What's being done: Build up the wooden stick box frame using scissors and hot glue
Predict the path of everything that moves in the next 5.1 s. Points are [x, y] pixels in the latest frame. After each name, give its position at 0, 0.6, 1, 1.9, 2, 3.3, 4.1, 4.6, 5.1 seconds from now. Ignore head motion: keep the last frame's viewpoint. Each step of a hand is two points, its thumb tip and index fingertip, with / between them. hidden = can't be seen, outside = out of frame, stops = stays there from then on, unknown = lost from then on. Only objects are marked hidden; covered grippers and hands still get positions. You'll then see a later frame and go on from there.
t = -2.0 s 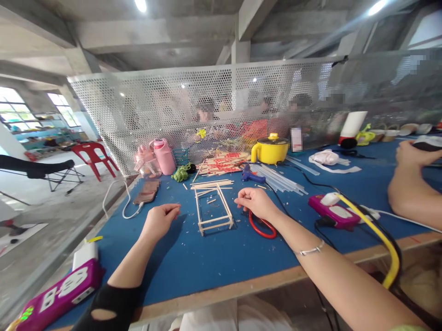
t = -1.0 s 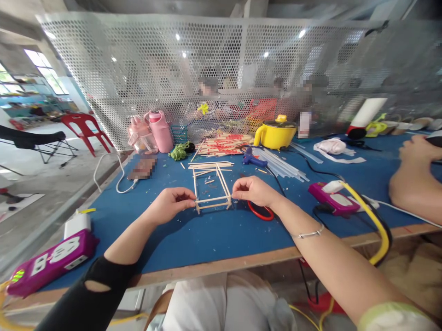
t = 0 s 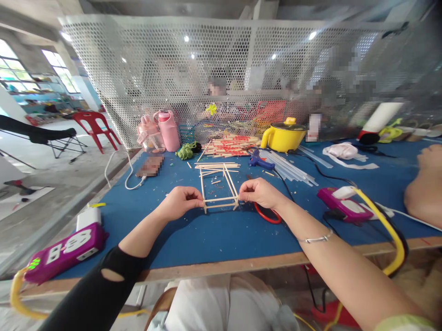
wooden stick box frame: [219, 188] [220, 189] [219, 190] [213, 188] [209, 188] [208, 196] [215, 191] stops
red and yellow handled scissors: [267, 212] [267, 212] [267, 212] [267, 212] [267, 212] [267, 212] [267, 212] [272, 201] [280, 207]
left hand: [205, 203]/[202, 204] [206, 203]/[202, 204] [203, 206]/[203, 206] [202, 187]/[202, 193] [203, 192]/[203, 198] [174, 212]/[172, 206] [191, 207]/[188, 215] [174, 188]/[175, 187] [178, 174]/[177, 171]
right hand: [236, 197]/[241, 199] [236, 197]/[241, 199] [239, 198]/[244, 199] [236, 198]/[239, 198] [237, 188]/[237, 189] [218, 166]/[217, 163] [238, 203]/[242, 208] [272, 207]/[271, 202] [255, 171]/[251, 171]

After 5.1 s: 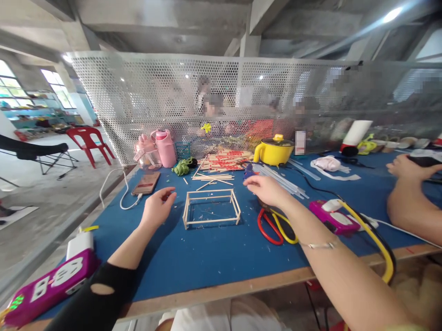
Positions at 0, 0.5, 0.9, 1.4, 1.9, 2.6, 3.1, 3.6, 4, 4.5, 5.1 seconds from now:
red and yellow handled scissors: [274, 222] [274, 222] [274, 222] [274, 222] [274, 222] [274, 222] [274, 222] [274, 222] [274, 222] [274, 222] [262, 223]
left hand: [174, 192]/[174, 189] [236, 213]/[232, 209] [228, 210]/[230, 206] [238, 218]/[235, 218] [238, 213]/[237, 206] [239, 212]/[239, 208] [232, 210]/[235, 201] [222, 208]/[225, 197] [217, 181]/[218, 172] [180, 199]/[179, 201] [188, 202]/[189, 197]
right hand: [249, 187]/[245, 187] [257, 170]/[256, 167] [243, 183]/[236, 182] [241, 206]/[243, 209] [236, 205]/[243, 213] [235, 206]/[245, 212] [245, 184]/[249, 195] [237, 190]/[236, 186] [238, 191]/[238, 189] [256, 213]/[262, 210] [272, 234]/[264, 220]

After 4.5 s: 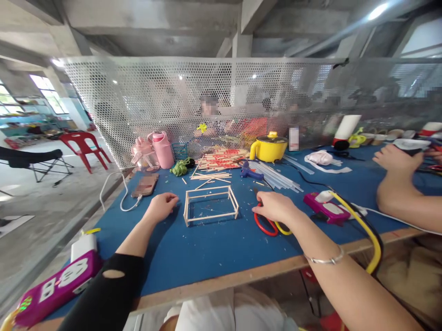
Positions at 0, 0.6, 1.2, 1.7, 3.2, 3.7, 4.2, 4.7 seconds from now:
red and yellow handled scissors: [269, 220] [259, 216] [260, 211] [259, 201] [264, 202] stops
left hand: [180, 197]/[179, 200] [188, 200]/[189, 196] [188, 202]/[191, 199] [189, 199]/[191, 200] [176, 188]/[172, 186] [193, 203]/[192, 193] stops
right hand: [253, 208]/[259, 205] [269, 226]/[261, 213] [268, 216]/[266, 207] [264, 205]/[263, 194] [211, 202]/[212, 206] [198, 192]/[200, 190] [241, 175]/[250, 174] [198, 199]/[201, 196]

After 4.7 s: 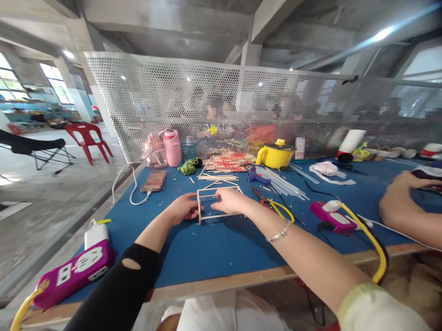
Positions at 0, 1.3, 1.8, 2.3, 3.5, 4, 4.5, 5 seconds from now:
left hand: [204, 204]/[203, 196] [226, 239]/[233, 222] unknown
right hand: [210, 200]/[212, 197] outside/[269, 328] [241, 309]/[220, 258] [244, 263]/[234, 247] [220, 271]/[207, 248] outside/[294, 306] unknown

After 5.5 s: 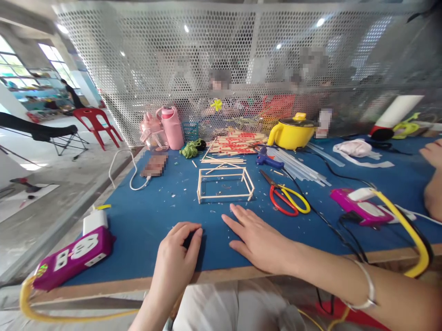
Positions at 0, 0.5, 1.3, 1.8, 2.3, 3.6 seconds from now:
left hand: [199, 231]/[203, 230] [216, 230]/[222, 221] [270, 289]/[279, 304] outside [170, 173]/[173, 167] [194, 180]/[193, 177]
right hand: [232, 242]/[223, 218] [245, 269]/[237, 280] [278, 288]/[247, 253] unknown

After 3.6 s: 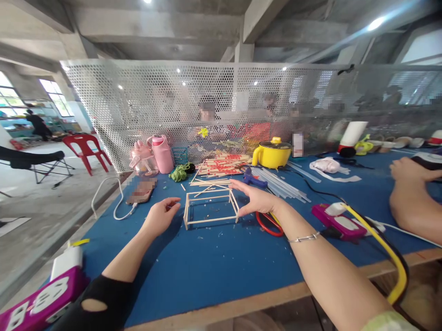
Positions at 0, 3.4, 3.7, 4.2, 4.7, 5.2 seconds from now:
long thin wooden stick: hidden hidden hidden [214, 185] [247, 187] [262, 200]
left hand: [181, 204]/[180, 201] [187, 189]/[187, 193] [178, 190]/[180, 193] [186, 196]/[185, 198] [186, 205]/[184, 203] [189, 210]/[186, 220]
right hand: [238, 217]/[230, 180] [237, 217]/[229, 182] [235, 186]/[232, 179] [223, 188]/[222, 186] [260, 192]/[259, 193] [286, 204]/[284, 206]

